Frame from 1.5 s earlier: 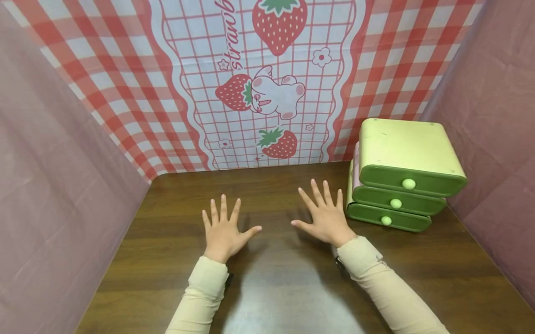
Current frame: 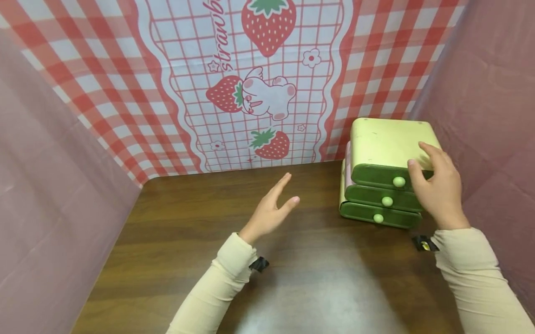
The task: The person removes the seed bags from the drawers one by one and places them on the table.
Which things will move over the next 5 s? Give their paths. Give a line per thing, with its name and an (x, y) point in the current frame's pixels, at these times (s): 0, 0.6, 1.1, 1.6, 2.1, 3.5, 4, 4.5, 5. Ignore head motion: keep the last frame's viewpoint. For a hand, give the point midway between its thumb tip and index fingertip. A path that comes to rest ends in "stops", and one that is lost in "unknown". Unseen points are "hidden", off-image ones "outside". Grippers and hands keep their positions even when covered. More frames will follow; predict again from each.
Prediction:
green three-drawer organizer: (393, 170) (393, 170) (393, 170) (393, 170) (384, 170) (307, 172) (293, 175) stops
green top drawer with round knob: (399, 178) (399, 178) (399, 178) (399, 178) (389, 178) (310, 181) (296, 184) stops
left hand: (300, 185) (340, 183) (357, 177) (362, 177) (353, 179) (278, 189) (263, 193) (262, 191) (257, 183)
right hand: (417, 151) (449, 160) (449, 170) (448, 171) (440, 172) (352, 169) (336, 170) (335, 170) (345, 166)

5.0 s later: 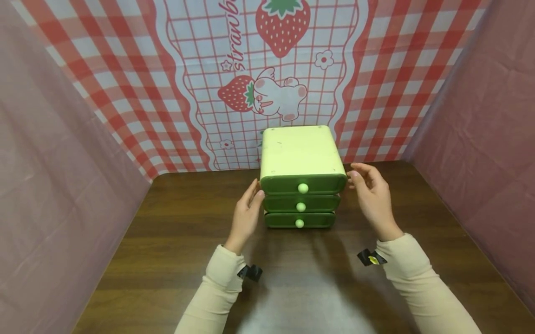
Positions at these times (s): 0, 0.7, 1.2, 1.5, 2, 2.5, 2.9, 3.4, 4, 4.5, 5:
green top drawer with round knob: (303, 185) (303, 185) (304, 185) (303, 185) (305, 191) (307, 204) (308, 212) (309, 220) (310, 220) (309, 223) (310, 226)
left hand: (265, 183) (268, 165) stops
right hand: (354, 170) (316, 189) (304, 190) (303, 190) (305, 196) (308, 212) (307, 224) (308, 236) (308, 237) (308, 241) (316, 249)

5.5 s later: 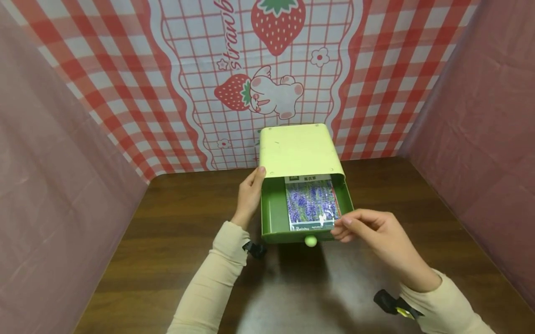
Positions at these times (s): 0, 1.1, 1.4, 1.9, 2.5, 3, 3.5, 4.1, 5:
purple lavender seed packet: (313, 202) (313, 202) (312, 203) (305, 202) (304, 202) (299, 202) stops
right hand: (342, 222) (316, 200) (314, 206) (307, 208) (309, 202) (306, 202) (305, 198) (312, 185) (314, 205)

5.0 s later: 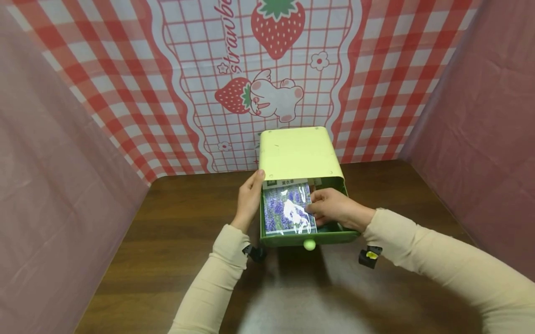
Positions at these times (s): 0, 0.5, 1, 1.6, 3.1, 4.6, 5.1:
purple lavender seed packet: (289, 207) (291, 204) (298, 201) (310, 215) (368, 157) (351, 193) (351, 196)
right hand: (314, 208) (319, 203) (326, 200) (332, 215) (389, 159) (364, 195) (360, 201)

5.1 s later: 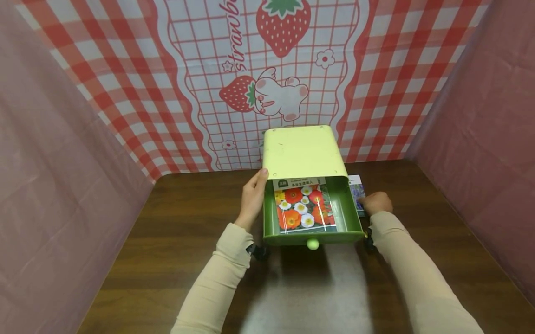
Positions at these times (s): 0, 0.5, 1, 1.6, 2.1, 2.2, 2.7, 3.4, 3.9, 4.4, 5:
orange and white poppy seed packet: (304, 205) (304, 205) (304, 205) (304, 205) (304, 205) (304, 205) (304, 205) (304, 206) (302, 206) (296, 205) (293, 206)
right hand: (365, 201) (362, 202) (363, 197) (358, 166) (345, 166) (338, 171) (317, 194) (312, 204) (311, 205) (308, 202) (311, 192)

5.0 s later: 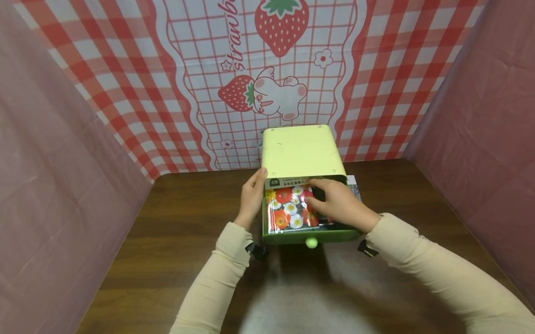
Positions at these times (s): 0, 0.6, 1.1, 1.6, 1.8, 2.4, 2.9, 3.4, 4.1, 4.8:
orange and white poppy seed packet: (292, 205) (292, 204) (292, 205) (294, 203) (295, 203) (299, 200) (302, 214) (308, 217) (318, 215) (367, 153)
right hand: (309, 191) (314, 191) (313, 203) (312, 203) (314, 200) (316, 197) (322, 206) (329, 209) (339, 205) (391, 154)

